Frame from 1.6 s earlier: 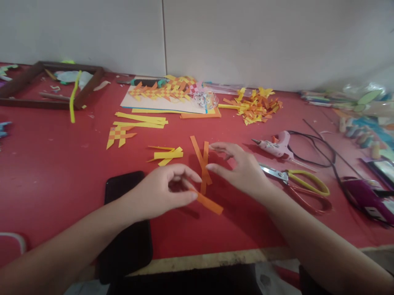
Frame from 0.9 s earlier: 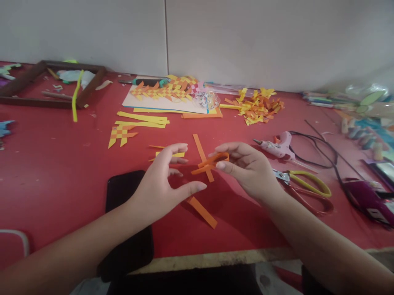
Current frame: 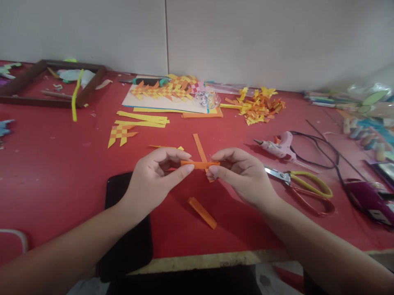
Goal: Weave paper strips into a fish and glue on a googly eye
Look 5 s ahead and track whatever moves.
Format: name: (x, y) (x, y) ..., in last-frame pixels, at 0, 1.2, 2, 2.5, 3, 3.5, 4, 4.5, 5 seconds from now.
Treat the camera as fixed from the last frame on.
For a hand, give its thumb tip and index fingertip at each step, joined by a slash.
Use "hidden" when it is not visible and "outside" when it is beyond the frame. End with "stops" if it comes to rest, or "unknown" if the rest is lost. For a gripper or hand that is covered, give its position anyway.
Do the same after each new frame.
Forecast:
orange paper strip: (200, 165) (201, 163) (200, 164) (205, 186) (200, 193) stops
orange paper strip: (203, 156) (203, 156) (203, 156) (203, 156) (202, 153) (211, 165) (209, 175) (199, 170) (202, 166)
left hand: (191, 167)/(187, 159) (188, 162)/(181, 151) (188, 161)/(180, 154) (192, 177)/(191, 167) (188, 178)/(192, 177) (199, 181)/(189, 151) (202, 181)/(194, 167) (199, 176)/(190, 155) (195, 167)/(186, 147)
right hand: (211, 168)/(215, 161) (215, 163)/(219, 158) (214, 163)/(224, 165) (212, 169)/(206, 149) (210, 166)/(202, 152) (215, 165)/(217, 149) (205, 177)/(213, 169) (209, 172)/(213, 163) (212, 170)/(216, 159)

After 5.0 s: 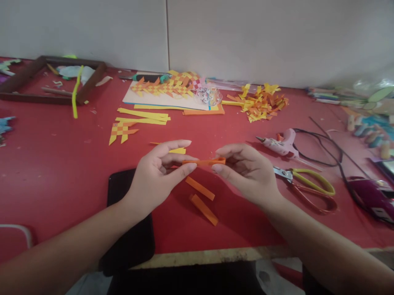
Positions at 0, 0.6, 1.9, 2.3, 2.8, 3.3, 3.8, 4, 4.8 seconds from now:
orange paper strip: (204, 209) (204, 209) (204, 209) (204, 209) (204, 209) (204, 209) (204, 209) (204, 209) (197, 203)
orange paper strip: (204, 162) (206, 163) (204, 159) (203, 146) (198, 144) (189, 134) (195, 142) (198, 153) (224, 161)
left hand: (196, 164)/(188, 144) (194, 164)/(188, 149) (191, 159)/(182, 148) (185, 152)/(176, 140) (182, 150)/(174, 139) (175, 143)/(166, 136) (181, 147)/(171, 142) (185, 150)/(175, 146) (178, 160)/(178, 145)
right hand: (214, 167)/(218, 156) (217, 164)/(222, 157) (221, 155)/(226, 154) (216, 154)/(215, 149) (220, 166)/(206, 158) (222, 170)/(220, 139) (220, 135)/(216, 132) (211, 143)/(201, 150) (193, 201)/(184, 170)

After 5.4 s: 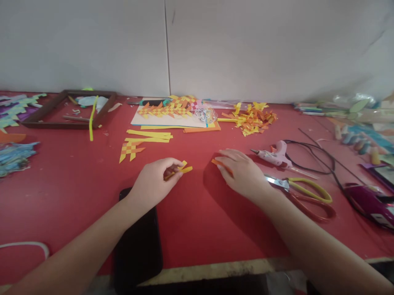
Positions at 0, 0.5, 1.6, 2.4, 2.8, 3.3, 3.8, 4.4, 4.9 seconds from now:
orange paper strip: (213, 186) (222, 164) stops
yellow paper strip: hidden (192, 195) (196, 210) (192, 200) (192, 201) (194, 203) (194, 204) stops
yellow paper strip: hidden hidden (190, 179) (201, 187) (196, 194) (200, 200) stops
yellow paper strip: hidden (204, 181) (207, 194) (216, 200) (216, 200) (216, 200) (215, 197) (207, 201) (207, 203)
left hand: (184, 174)/(184, 168) (203, 187)/(195, 179) (193, 188)/(187, 189) (186, 188)/(186, 188) (183, 188)/(183, 191) (187, 191)/(187, 192) (197, 200)/(195, 193) (196, 196)/(196, 196) (196, 199)/(196, 193)
right hand: (220, 164)/(214, 159) (206, 173)/(207, 174) (201, 181)/(199, 179) (206, 182)/(194, 181) (201, 192)/(192, 183) (203, 191)/(196, 182) (211, 187)/(209, 190) (205, 191)/(204, 191) (204, 190)/(201, 191)

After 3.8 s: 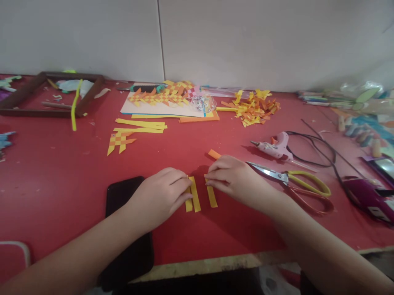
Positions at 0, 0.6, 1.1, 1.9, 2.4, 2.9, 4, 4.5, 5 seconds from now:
orange paper strip: (216, 156) (216, 156) (216, 156) (216, 156) (216, 156) (221, 159) (203, 189) (194, 172) (194, 166)
yellow paper strip: (211, 192) (203, 196) (203, 198) (203, 197) (203, 196) (202, 191) stops
left hand: (192, 194)/(190, 187) (190, 190)/(191, 191) (190, 194)/(191, 187) (188, 192)/(191, 192) (189, 191)/(190, 187) (195, 190)/(191, 187) (192, 181)/(179, 146) (185, 168)/(183, 166) (182, 164)/(181, 164)
right hand: (207, 180)/(205, 183) (200, 185)/(199, 185) (199, 184)/(197, 185) (199, 182)/(196, 186) (200, 184)/(194, 186) (224, 163)/(226, 160) (210, 181)/(199, 182) (208, 172)/(209, 172) (207, 168)/(212, 164)

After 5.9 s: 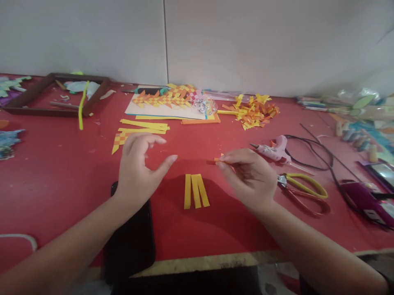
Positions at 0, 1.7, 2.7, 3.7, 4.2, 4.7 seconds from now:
orange paper strip: hidden (175, 162) (176, 153) stops
pink hot glue gun: (275, 151) (269, 150) (226, 168) (215, 163) (203, 163) (223, 155)
left hand: (172, 156)/(165, 147) (180, 165)/(182, 159) (184, 184)/(180, 162) stops
right hand: (222, 165)/(224, 164) (263, 144)/(254, 142) (232, 172)/(240, 178) (226, 167)/(232, 168) (216, 166)/(226, 163) unknown

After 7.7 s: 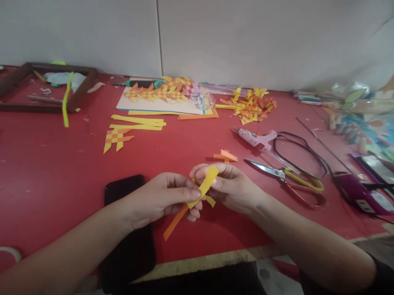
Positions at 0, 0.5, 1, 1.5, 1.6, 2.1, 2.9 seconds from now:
orange paper strip: (178, 218) (187, 189) (185, 175) (186, 170) (185, 168) (185, 168) (186, 163)
yellow paper strip: (206, 184) (219, 165) (205, 175) (197, 178) (197, 178) (197, 178) (216, 180)
left hand: (207, 195)/(200, 201) (194, 177)/(197, 170) (189, 171)/(185, 163) (194, 179)/(188, 156) (195, 178)/(187, 155) (197, 180)/(188, 155) (185, 177)/(189, 152)
right hand: (211, 181)/(203, 175) (218, 164)/(218, 162) (203, 172)/(201, 163) (200, 174)/(206, 171) (201, 174)/(206, 172) (199, 183)/(203, 175) (207, 178)/(206, 181)

